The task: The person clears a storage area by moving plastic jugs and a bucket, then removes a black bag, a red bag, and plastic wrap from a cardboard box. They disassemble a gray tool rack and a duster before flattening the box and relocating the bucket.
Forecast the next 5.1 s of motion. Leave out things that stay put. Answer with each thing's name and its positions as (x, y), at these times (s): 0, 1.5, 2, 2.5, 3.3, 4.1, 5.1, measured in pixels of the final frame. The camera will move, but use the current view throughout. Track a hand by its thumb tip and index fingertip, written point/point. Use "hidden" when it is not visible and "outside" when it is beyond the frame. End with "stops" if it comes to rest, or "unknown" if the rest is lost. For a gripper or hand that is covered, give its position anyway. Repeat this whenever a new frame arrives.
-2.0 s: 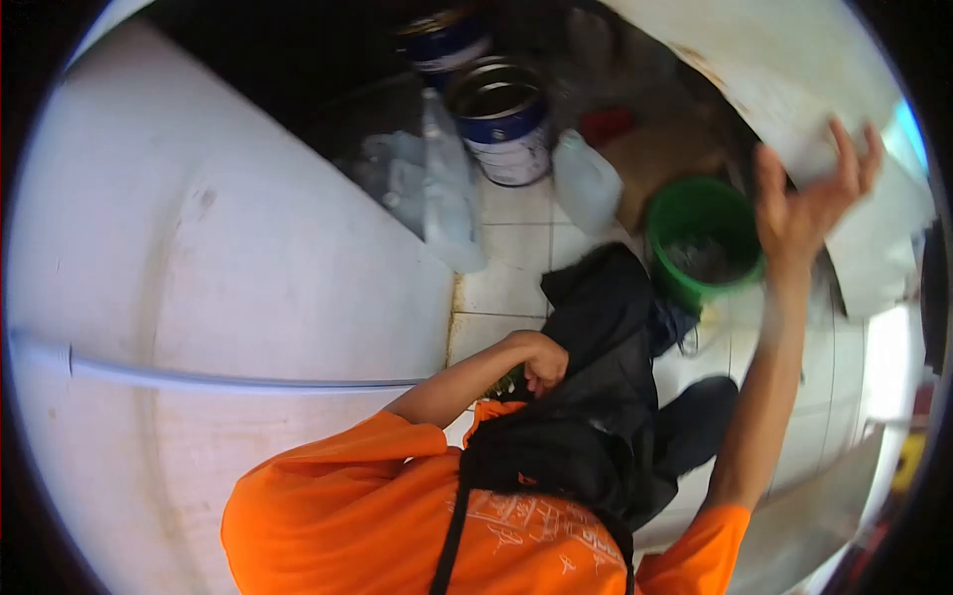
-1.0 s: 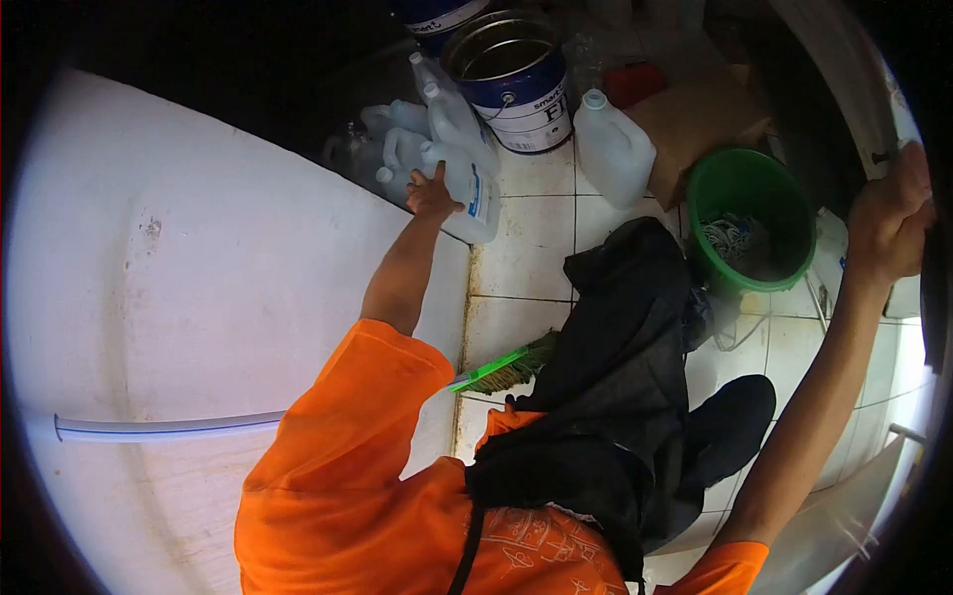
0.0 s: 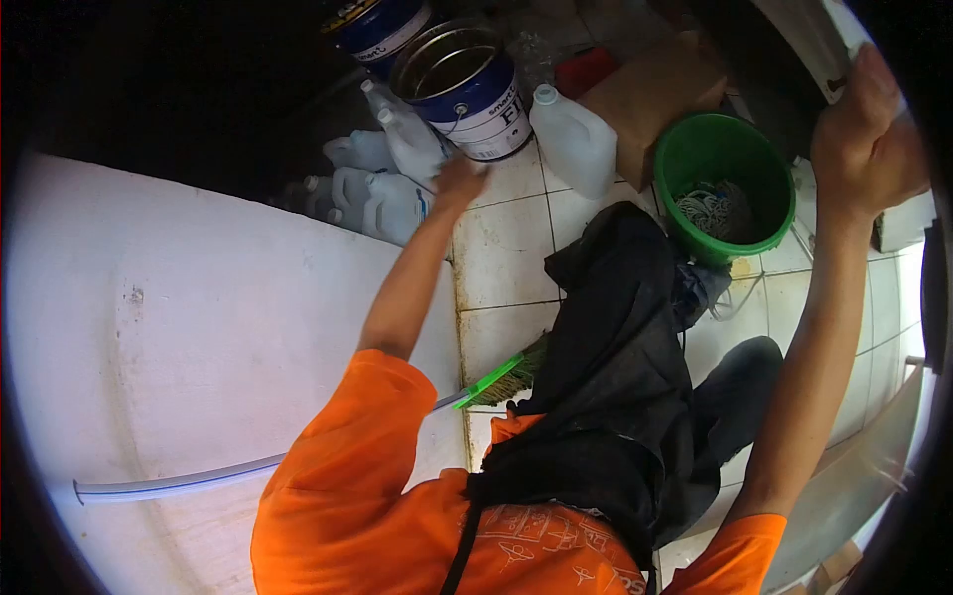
white plastic jug with blue label: (573, 141) (438, 197) stops
green plastic bucket: (722, 189) (722, 189) (722, 189) (728, 191) (802, 413) (808, 430) (808, 430)
navy fabric bag with straps: (700, 289) (700, 289) (700, 289) (700, 289) (700, 289) (700, 289) (756, 258)
black plastic bag: hidden hidden hidden (600, 243) (600, 243) (641, 216) (624, 199)
left hand: (498, 163)/(460, 140) (413, 181)/(396, 200) (530, 198)/(520, 188) (694, 219)/(695, 221) (785, 363)/(783, 340) (668, 195)/(670, 187) (605, 152)/(602, 149)

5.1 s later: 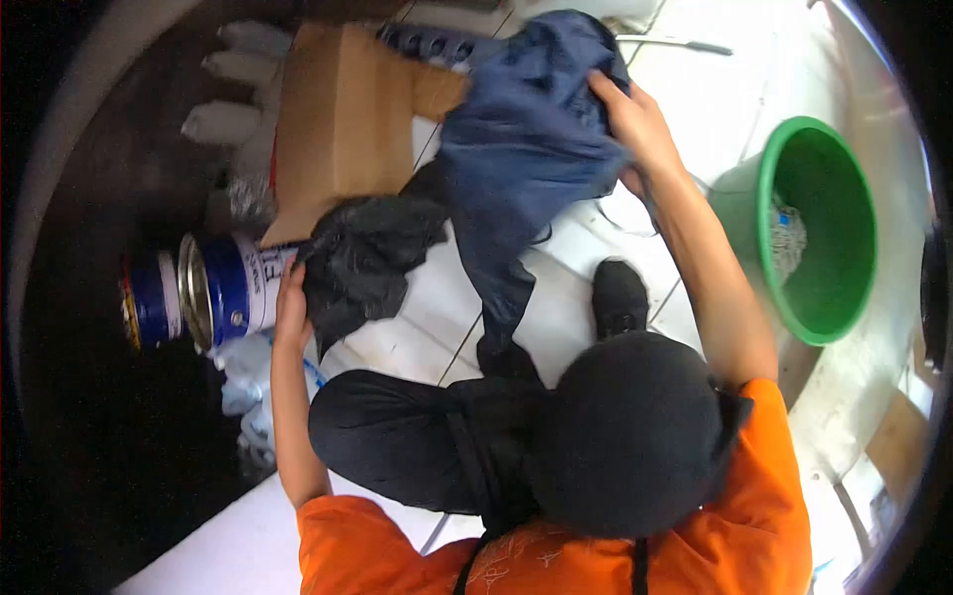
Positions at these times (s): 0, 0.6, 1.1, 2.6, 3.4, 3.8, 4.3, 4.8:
navy fabric bag with straps: (529, 141) hidden hidden (676, 132) (544, 99) (294, 224) (390, 180) (386, 182)
black plastic bag: (365, 260) (390, 244) stops
brown cardboard box: (343, 131) (343, 131) (343, 131) (341, 117) (371, 190) (395, 218) (383, 227) (378, 229)
left hand: (300, 258)/(307, 248) (394, 158)/(392, 142) (330, 138)/(319, 130) (285, 221)/(289, 211) (398, 239)/(374, 215) (411, 259)/(402, 247) (392, 284)/(383, 273) (339, 246)/(307, 218)

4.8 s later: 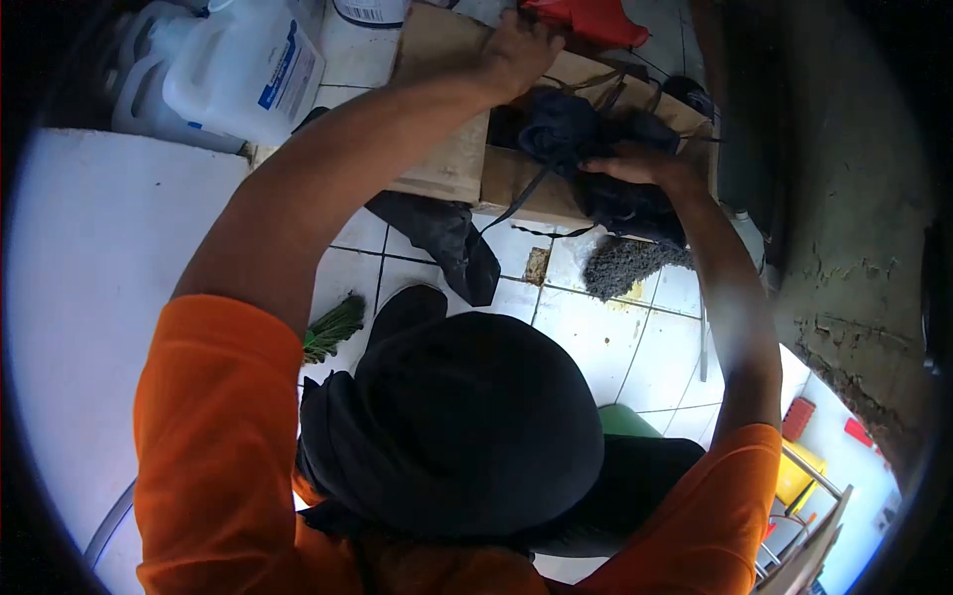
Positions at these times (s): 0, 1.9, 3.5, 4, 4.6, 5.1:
navy fabric bag with straps: (633, 171) (691, 195) stops
brown cardboard box: (543, 134) (556, 156) (562, 169) stops
red fabric bag: (591, 19) (738, 68) hidden hidden (742, 172) (684, 183)
clear crinkled plastic wrap: hidden hidden hidden hidden (537, 109) (495, 102)
left hand: (508, 77)/(552, 34) (668, 37)/(688, 24) unknown
right hand: (581, 163)/(601, 142) (772, 195)/(758, 179) unknown

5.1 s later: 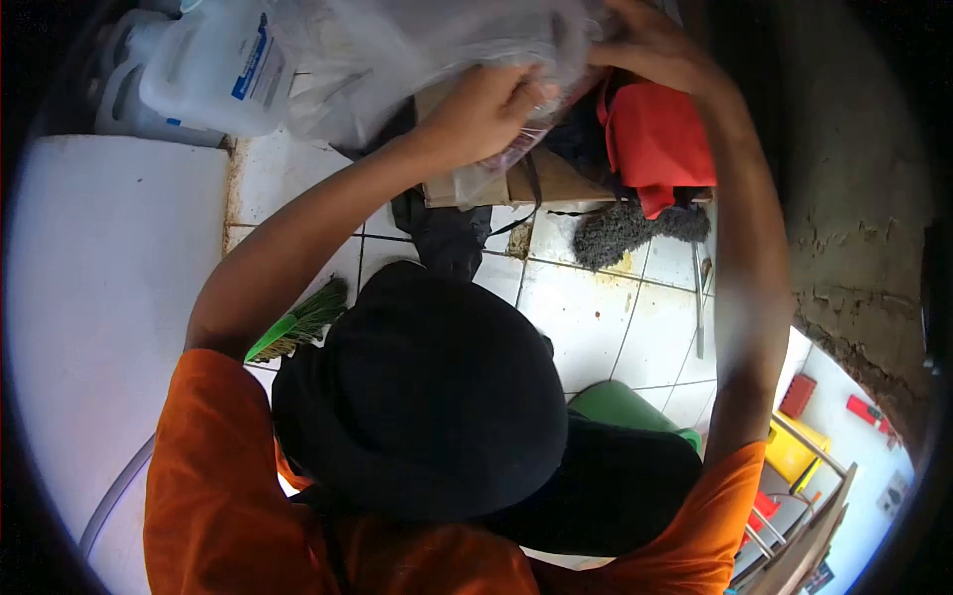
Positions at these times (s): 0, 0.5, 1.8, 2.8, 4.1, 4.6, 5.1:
black plastic bag: (439, 231) (439, 231) (439, 231) (435, 161) (621, 273) (660, 352) (691, 370)
clear crinkled plastic wrap: (454, 67) (557, 86) (565, 126) (556, 43) stops
left hand: (560, 86)/(538, 88) (516, 190)/(529, 118) (498, 133)/(489, 129) (432, 179)/(412, 169) (542, 224)/(553, 221) (597, 200)/(578, 194) (721, 342)/(712, 284)
right hand: outside outside/(642, 9) (639, 59)/(621, 47) (448, 203)/(488, 113) (685, 293)/(670, 280) (740, 328)/(732, 331) (791, 307)/(775, 308)

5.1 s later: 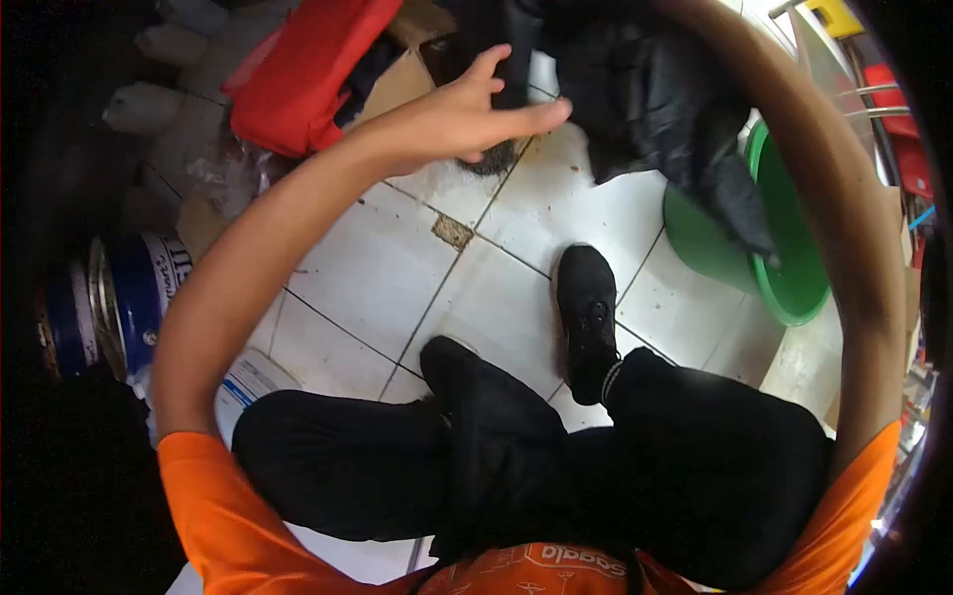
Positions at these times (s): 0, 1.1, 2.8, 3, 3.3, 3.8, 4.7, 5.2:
black plastic bag: (655, 97) outside hidden hidden hidden hidden hidden hidden
brown cardboard box: (365, 112) (357, 124) (362, 130) (359, 125) (355, 117) (346, 112) (336, 125) (336, 125)
gray fluffy duster with metal handle: (488, 149) (488, 149) (488, 149) (488, 149) (488, 149) (534, 54) (544, 199) (562, 185)
blue-gray plastic tool rack: hidden hidden hidden (458, 0) (458, 0) (458, 0) (494, 82) (488, 75)
left hand: (565, 68)/(509, 49) outside (241, 228)/(242, 221) unknown
right hand: outside (703, 1)/outside unknown

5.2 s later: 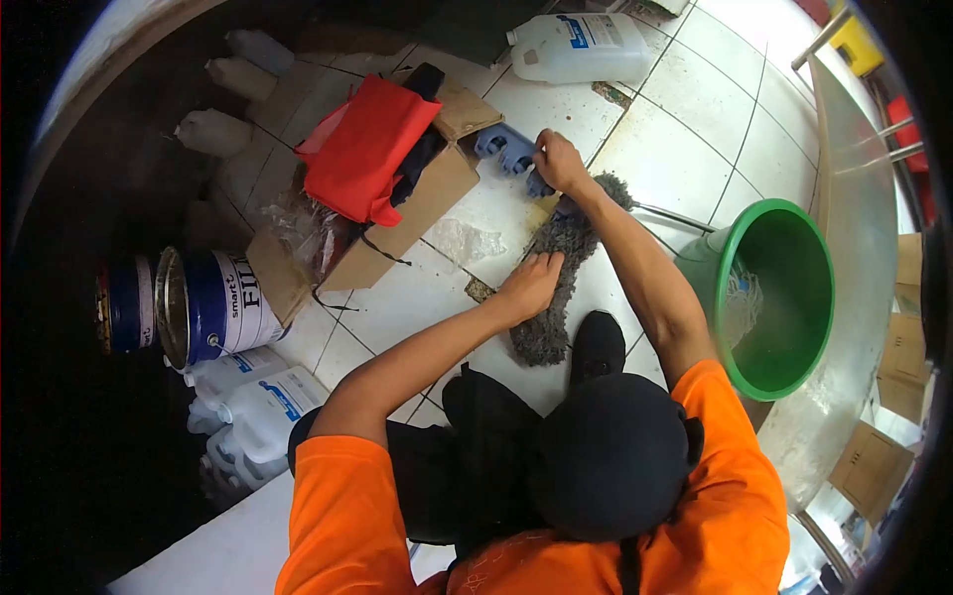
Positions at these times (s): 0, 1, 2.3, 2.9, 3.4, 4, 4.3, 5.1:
gray fluffy duster with metal handle: (557, 271) (573, 281) stops
blue-gray plastic tool rack: (518, 158) (621, 131) (699, 166) (520, 171) (344, 169) (346, 161) (345, 160) (330, 161)
left hand: (545, 281)/(552, 258) (592, 255)/(597, 221) (575, 230)/(572, 227) (429, 232)/(450, 228) (310, 277)/(278, 244) (320, 266)/(291, 233) (327, 244)/(278, 216) (301, 198)/(282, 167)
right hand: (536, 150)/(541, 141) (634, 196)/(643, 182) (675, 222)/(684, 215) (522, 216)/(526, 205) (344, 216)/(346, 201) (344, 248)/(338, 212) (376, 259)/(371, 241) (448, 232)/(448, 223)

